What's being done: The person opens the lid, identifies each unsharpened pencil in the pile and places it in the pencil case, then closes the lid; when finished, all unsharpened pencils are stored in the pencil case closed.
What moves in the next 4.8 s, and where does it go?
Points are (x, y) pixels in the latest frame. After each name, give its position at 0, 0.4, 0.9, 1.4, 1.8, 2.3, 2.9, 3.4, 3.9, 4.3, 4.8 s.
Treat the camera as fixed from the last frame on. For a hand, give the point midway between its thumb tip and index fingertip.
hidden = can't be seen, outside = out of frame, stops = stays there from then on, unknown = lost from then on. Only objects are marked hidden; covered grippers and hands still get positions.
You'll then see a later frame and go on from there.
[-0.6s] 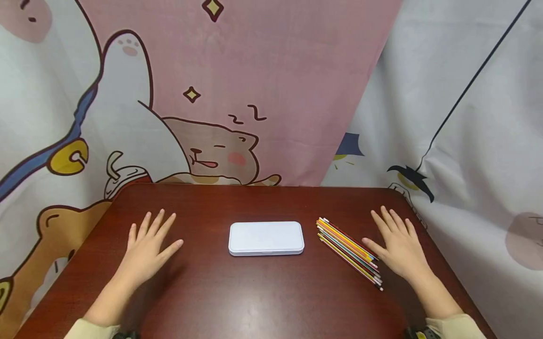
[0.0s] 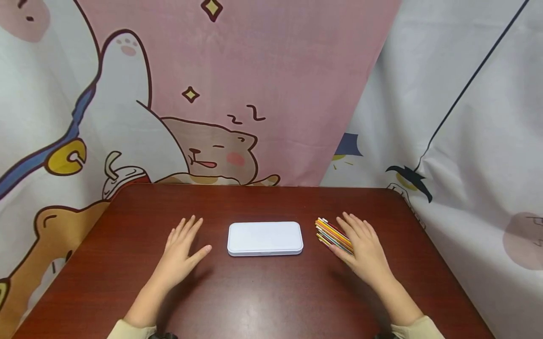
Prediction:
left hand: (212, 234) (225, 236) (238, 241) (241, 242) (243, 241) stops
right hand: (340, 233) (315, 238) (291, 243) (276, 244) (269, 246) (271, 246) (269, 244) (268, 245) (271, 244) (276, 246) (287, 244)

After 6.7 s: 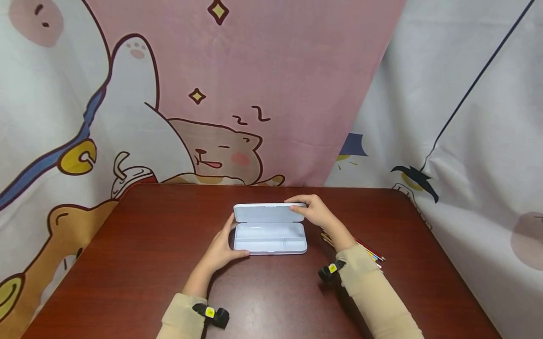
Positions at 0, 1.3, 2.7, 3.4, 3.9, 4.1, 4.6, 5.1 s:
right hand: (294, 206) (294, 198) (353, 230) (379, 249) (385, 258) (384, 259) (381, 260) (383, 256)

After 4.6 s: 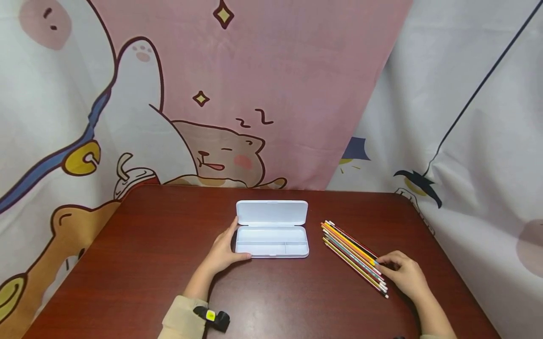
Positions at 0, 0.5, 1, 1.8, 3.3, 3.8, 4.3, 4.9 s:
yellow pencil with blue eraser: (352, 245) (353, 243) (355, 240) (324, 239) (272, 233) stops
right hand: (383, 265) (385, 261) (390, 257) (360, 249) (306, 234) (302, 236) (302, 236) (313, 236)

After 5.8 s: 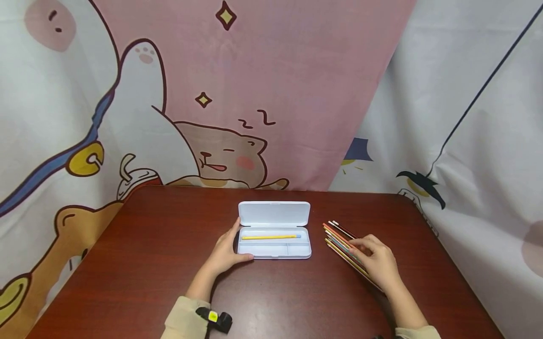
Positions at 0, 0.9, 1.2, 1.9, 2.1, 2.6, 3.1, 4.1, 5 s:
black and white striped pencil: (350, 235) (350, 235) (358, 241) (358, 240) (356, 242) (358, 240) (351, 238) (310, 232) (277, 228)
right hand: (356, 248) (389, 257) (389, 259) (390, 261) (391, 261) (393, 257) (388, 253) (348, 240) (312, 230)

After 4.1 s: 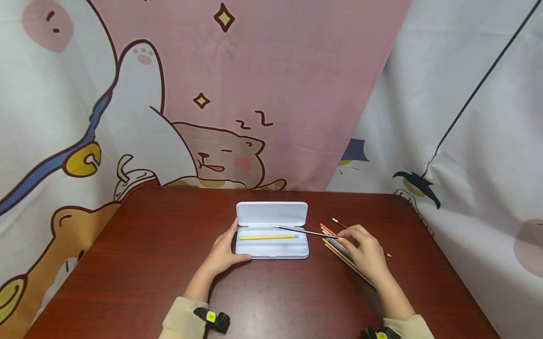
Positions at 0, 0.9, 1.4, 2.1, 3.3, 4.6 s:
black and white striped pencil: (307, 232) (274, 228) (271, 231) stops
right hand: (345, 240) (310, 230) (303, 231) (302, 232) (335, 240) (371, 256)

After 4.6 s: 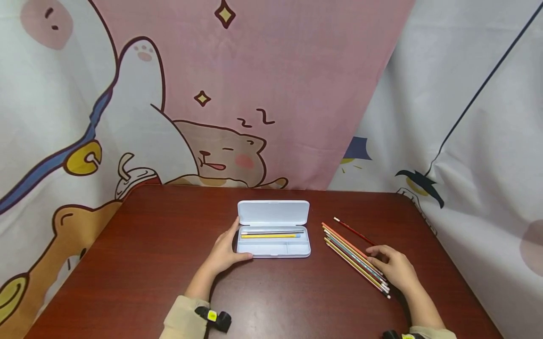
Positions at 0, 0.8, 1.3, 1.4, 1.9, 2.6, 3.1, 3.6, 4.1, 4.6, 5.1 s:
orange pencil: (350, 244) (350, 241) (351, 235) (350, 235) (336, 237) (304, 237) (285, 235) (274, 237) stops
right hand: (374, 256) (376, 254) (381, 249) (381, 249) (367, 248) (335, 244) (316, 238) (303, 237) stops

